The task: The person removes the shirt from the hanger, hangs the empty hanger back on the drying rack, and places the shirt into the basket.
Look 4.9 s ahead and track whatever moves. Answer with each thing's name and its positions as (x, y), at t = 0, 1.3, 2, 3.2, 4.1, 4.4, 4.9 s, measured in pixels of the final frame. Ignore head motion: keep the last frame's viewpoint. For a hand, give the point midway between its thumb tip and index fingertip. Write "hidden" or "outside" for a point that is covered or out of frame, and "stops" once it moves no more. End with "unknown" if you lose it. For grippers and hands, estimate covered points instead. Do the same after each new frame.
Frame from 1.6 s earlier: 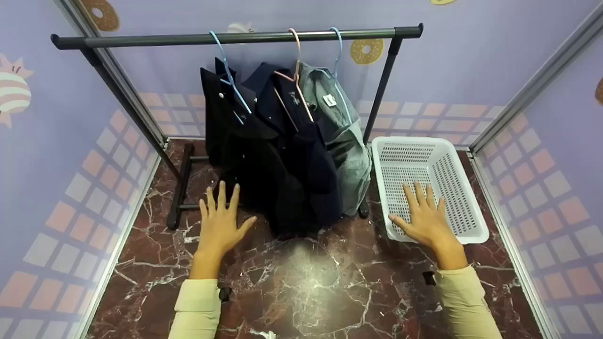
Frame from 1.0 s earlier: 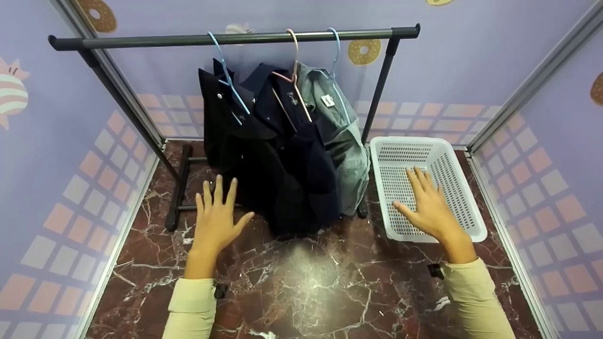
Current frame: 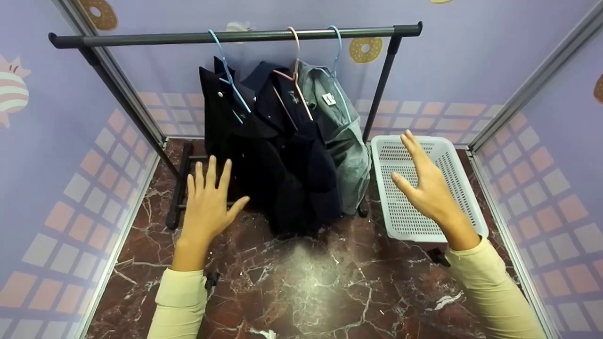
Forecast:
black shirt: (249, 159) (249, 159) (249, 159) (249, 160) (253, 162) (259, 168) (269, 175)
blue plastic hanger: (231, 85) (231, 85) (231, 85) (232, 86) (239, 86) (244, 94) (259, 119)
right hand: (393, 150) (300, 151) (266, 131) (268, 131) (284, 136) (294, 144) (315, 161)

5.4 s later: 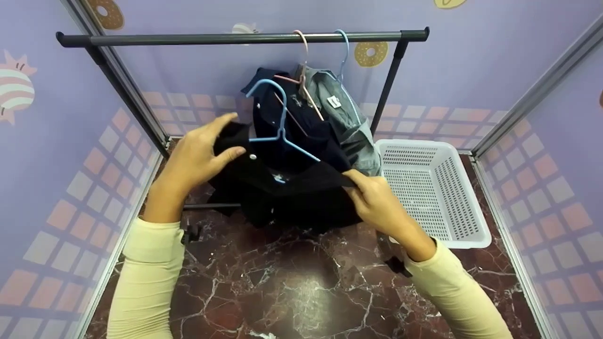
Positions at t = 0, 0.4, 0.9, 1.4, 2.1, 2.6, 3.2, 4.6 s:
black shirt: (287, 193) (301, 211) (316, 217) (321, 224) (322, 231) (321, 232) (321, 226) (318, 218)
blue plastic hanger: (281, 145) (295, 163) (321, 175) (338, 183) (341, 192) (340, 192) (341, 189) (318, 182)
left hand: (238, 129) (251, 157) (271, 180) (288, 190) (293, 201) (297, 199) (316, 188) (307, 178)
right hand: (340, 178) (357, 191) (384, 197) (394, 203) (384, 207) (385, 209) (385, 206) (398, 198)

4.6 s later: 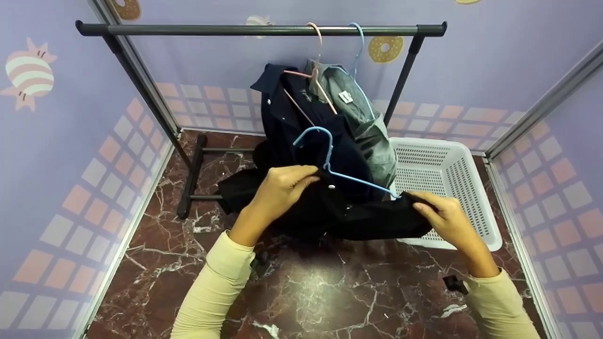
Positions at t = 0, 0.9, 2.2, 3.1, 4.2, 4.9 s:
black shirt: (325, 213) (321, 214) (314, 224) (311, 224) (306, 229) (310, 235)
blue plastic hanger: (326, 176) (318, 173) (336, 177) (353, 177) (405, 171) (424, 157)
left hand: (316, 172) (307, 167) (323, 169) (317, 170) (292, 173) (315, 191)
right hand: (407, 196) (394, 208) (378, 203) (388, 198) (440, 197) (450, 193)

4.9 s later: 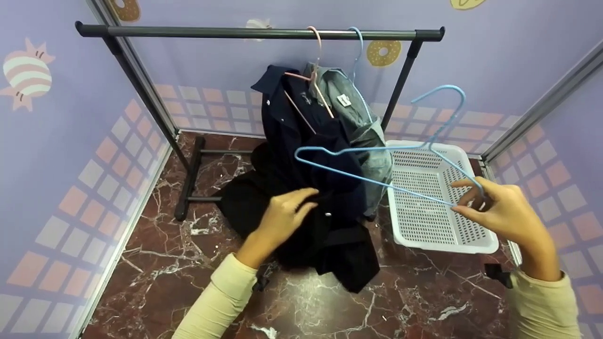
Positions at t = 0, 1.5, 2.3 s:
blue plastic hanger: (422, 160) (377, 161) (380, 159)
left hand: (314, 194) (309, 223) (236, 134)
right hand: (448, 196) (408, 195) (412, 196)

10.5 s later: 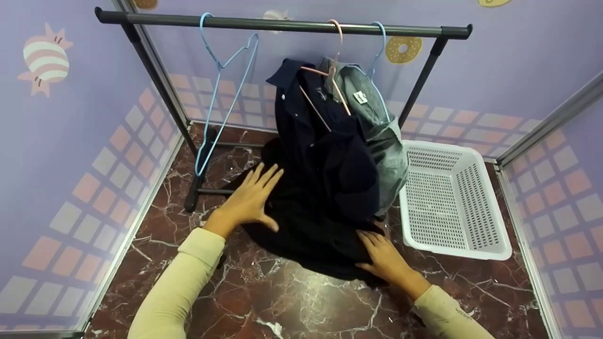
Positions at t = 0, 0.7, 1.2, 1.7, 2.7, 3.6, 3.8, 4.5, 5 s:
black shirt: (306, 232) (308, 228) (314, 224) (315, 225) (314, 235) (313, 239) (312, 240) (316, 240) (321, 245)
left hand: (277, 196) (283, 199) (285, 190) (277, 197) (276, 220) (271, 176) (266, 183) (275, 205) (290, 213)
right hand: (353, 243) (356, 243) (359, 242) (361, 240) (356, 242) (354, 237) (354, 236) (356, 232) (365, 225)

